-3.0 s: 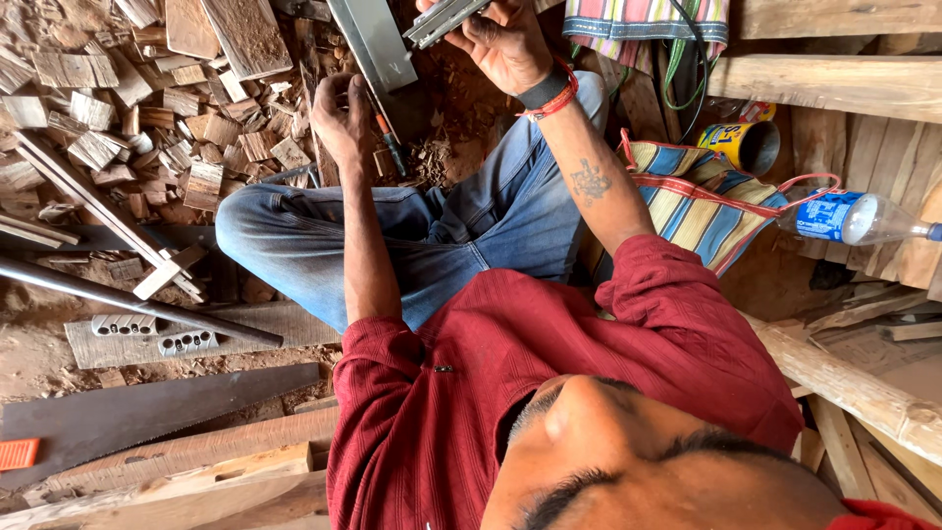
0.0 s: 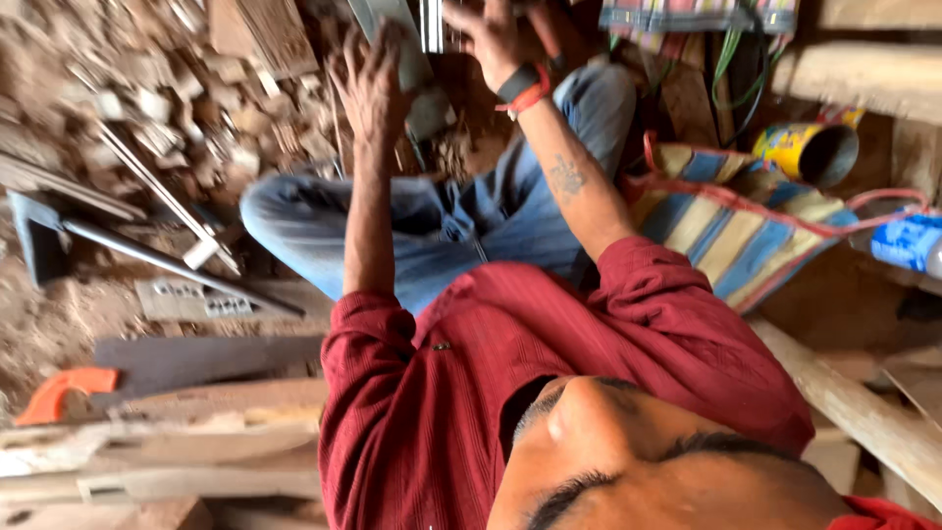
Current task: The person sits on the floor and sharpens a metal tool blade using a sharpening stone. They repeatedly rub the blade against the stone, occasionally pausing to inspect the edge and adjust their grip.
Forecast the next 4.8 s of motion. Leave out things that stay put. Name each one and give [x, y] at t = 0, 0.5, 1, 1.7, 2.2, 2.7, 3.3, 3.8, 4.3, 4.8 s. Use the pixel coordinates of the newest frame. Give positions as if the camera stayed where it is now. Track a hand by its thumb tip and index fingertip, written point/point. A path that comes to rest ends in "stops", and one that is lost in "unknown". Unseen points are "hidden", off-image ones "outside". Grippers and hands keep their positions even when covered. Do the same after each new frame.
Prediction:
flat steel plane blade: [433, 24] [496, 101] [502, 102] [480, 87] [464, 93] [441, 75] [412, 52] [425, 67] [429, 65] [433, 62]
screwdriver with orange and black handle: [415, 147] [415, 147] [387, 124] [452, 166] [444, 145] [393, 113] [412, 119] [389, 96] [391, 91] [390, 88]
small metal cap iron: [439, 25] [499, 103] [505, 105] [485, 93] [468, 97] [446, 79] [417, 56] [421, 65] [424, 62] [428, 59]
left hand: [431, 87]/[402, 17] [385, 124]/[371, 103] [413, 126]/[394, 118] [442, 168]/[443, 141] [433, 149]/[432, 125] [385, 112]/[386, 88] [396, 120]/[407, 115] [385, 107]/[378, 87] [393, 107]/[380, 84] [376, 108]/[386, 82]
right hand: outside [501, 43]/[488, 52] [506, 31]/[475, 53] [460, 15]/[408, 40] [415, 25]/[393, 57] unknown

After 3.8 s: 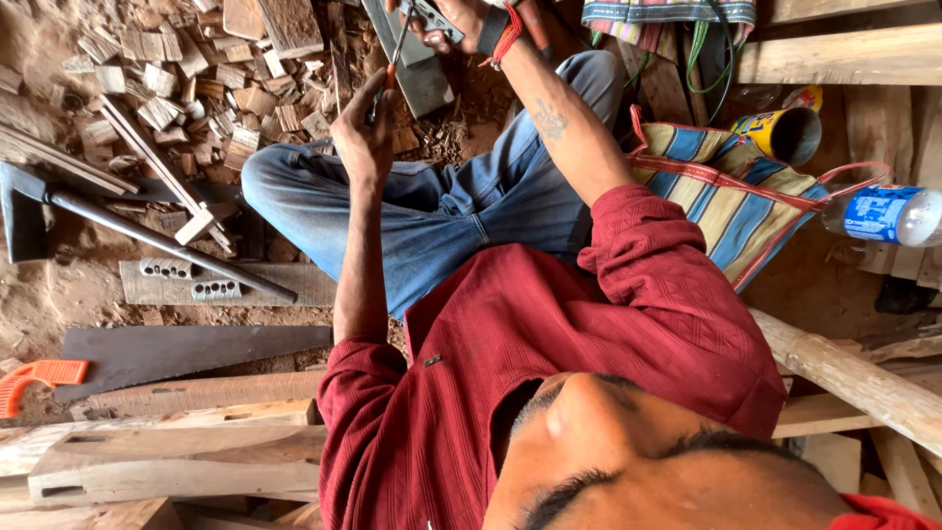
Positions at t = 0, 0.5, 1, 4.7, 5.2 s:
flat steel plane blade: [433, 18] [435, 21] [438, 25] hidden [402, 44]
screwdriver with orange and black handle: [391, 74] [394, 70] [393, 66] [405, 108] [405, 108]
left hand: [385, 93]/[379, 77] [393, 93]/[381, 72] [377, 94]/[388, 66] [393, 27]/[393, 8] [394, 54]/[393, 18]
right hand: outside/[343, 3] outside/[350, 4] outside/[364, 11] [390, 64]/outside unknown

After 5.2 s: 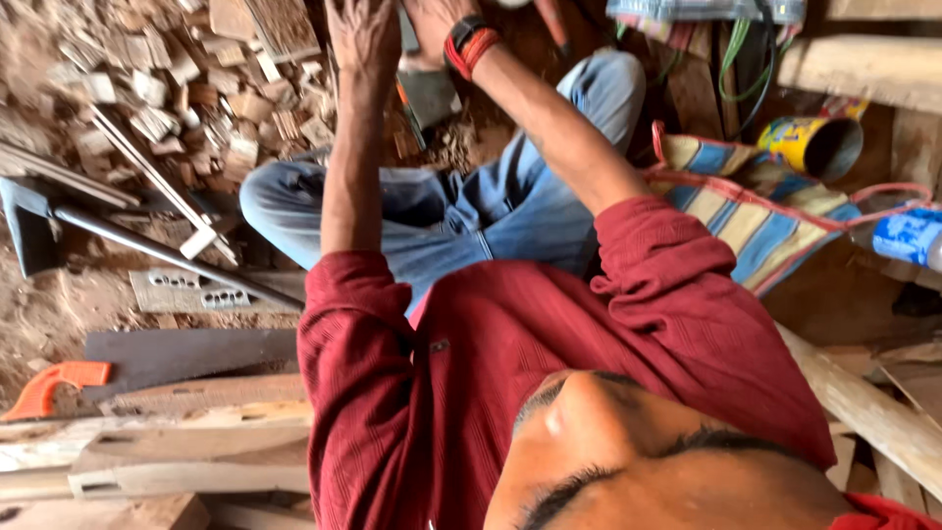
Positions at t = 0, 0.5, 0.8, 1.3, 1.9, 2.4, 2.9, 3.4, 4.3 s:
flat steel plane blade: [406, 29] [387, 4] outside outside outside [406, 14] [408, 47] [418, 67] [417, 76]
left hand: [397, 41]/[396, 0] [389, 41]/outside [401, 47]/outside [398, 18]/outside [411, 21]/outside [412, 35]/outside [412, 51]/[407, 2] [405, 59]/[404, 6] [404, 64]/[409, 16]

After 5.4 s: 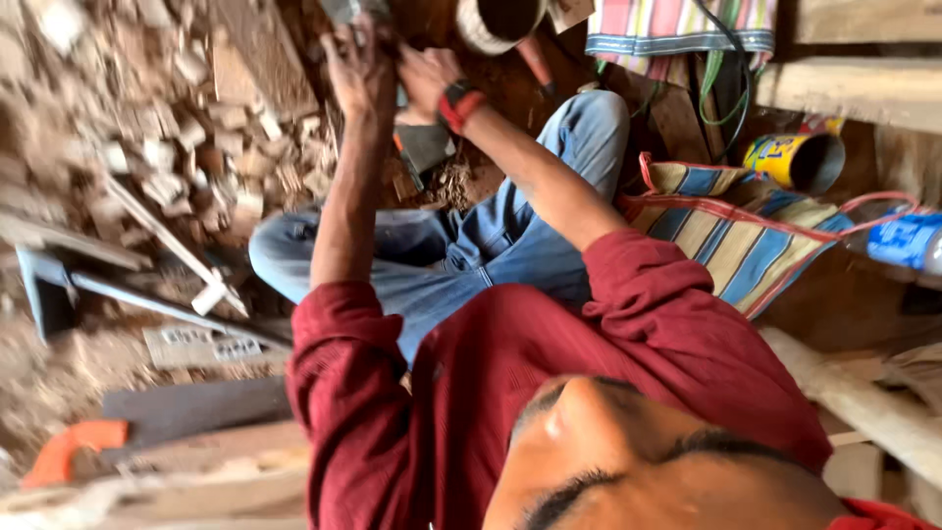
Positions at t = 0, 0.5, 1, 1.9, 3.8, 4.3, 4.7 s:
flat steel plane blade: [383, 35] [378, 55] [388, 66] [405, 84] [399, 61] [405, 80] [412, 93]
left hand: [382, 82]/[382, 41] [368, 96]/[372, 51] [393, 116]/[390, 79] [405, 127]/[403, 85] [384, 62]/outside [401, 79]/[391, 34] [403, 91]/[400, 37]
right hand: [390, 129]/[406, 81] [378, 133]/[395, 83] [400, 141]/[412, 91] [396, 155]/[402, 89] [387, 127]/[393, 45] [401, 133]/[422, 96] [402, 145]/[408, 83]

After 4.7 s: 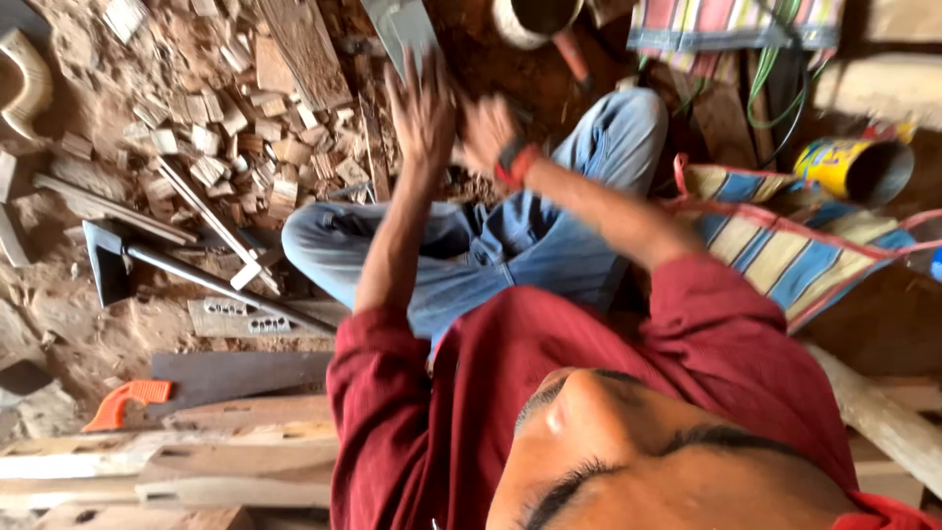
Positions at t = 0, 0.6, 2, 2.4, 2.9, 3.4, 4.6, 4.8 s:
flat steel plane blade: [446, 85] [422, 29] [421, 29] [428, 41] [424, 34] [433, 32] [448, 92] [432, 35]
left hand: [438, 82]/[437, 28] [416, 54]/[417, 1] [414, 51]/outside [419, 50]/outside [423, 45]/outside [418, 41]/outside [446, 71]/[433, 18] [431, 42]/outside
right hand: [434, 137]/[443, 75] [420, 111]/[448, 55] [423, 118]/[458, 96] [423, 118]/[458, 107] [420, 117]/[458, 104] [430, 111]/[460, 100] [431, 137]/[462, 114] [428, 119]/[458, 86]

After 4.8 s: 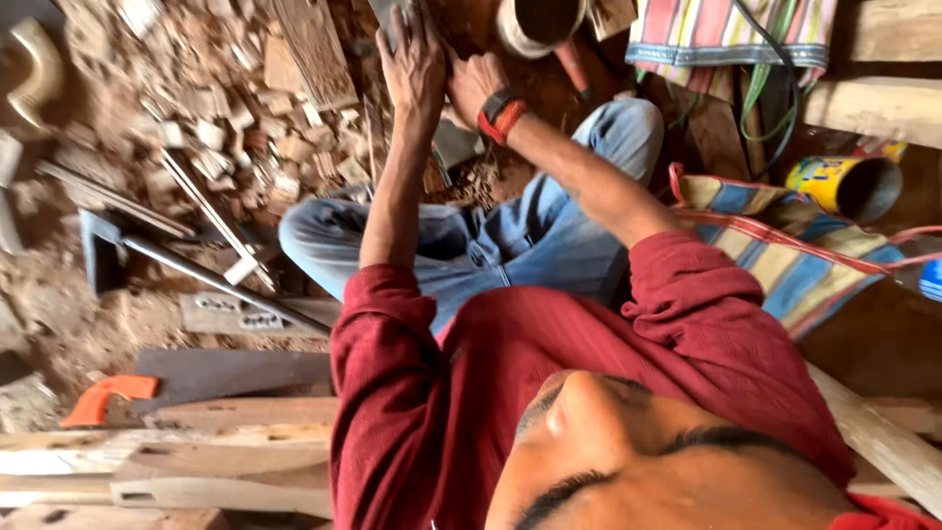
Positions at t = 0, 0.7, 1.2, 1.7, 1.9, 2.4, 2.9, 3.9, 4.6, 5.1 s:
flat steel plane blade: [437, 44] [446, 106] [436, 83] [427, 53] [447, 96] [449, 115] [455, 130] [445, 100] [445, 76] [450, 104]
left hand: [437, 51]/outside [439, 76]/[435, 29] [431, 75]/[421, 35] [419, 50]/[417, 7] [433, 83]/[429, 41] [438, 93]/[431, 52] [434, 92]/[428, 52] [435, 72]/[428, 27] [441, 65]/[431, 16] [442, 85]/[430, 39]
right hand: [431, 125]/[461, 95] [438, 118]/[454, 103] [425, 146]/[461, 131] [437, 126]/[463, 109] [443, 147]/[459, 137] [434, 153]/[457, 124] [427, 162]/[453, 142] [421, 145]/[449, 116] [430, 130]/[450, 106] [425, 153]/[454, 121]

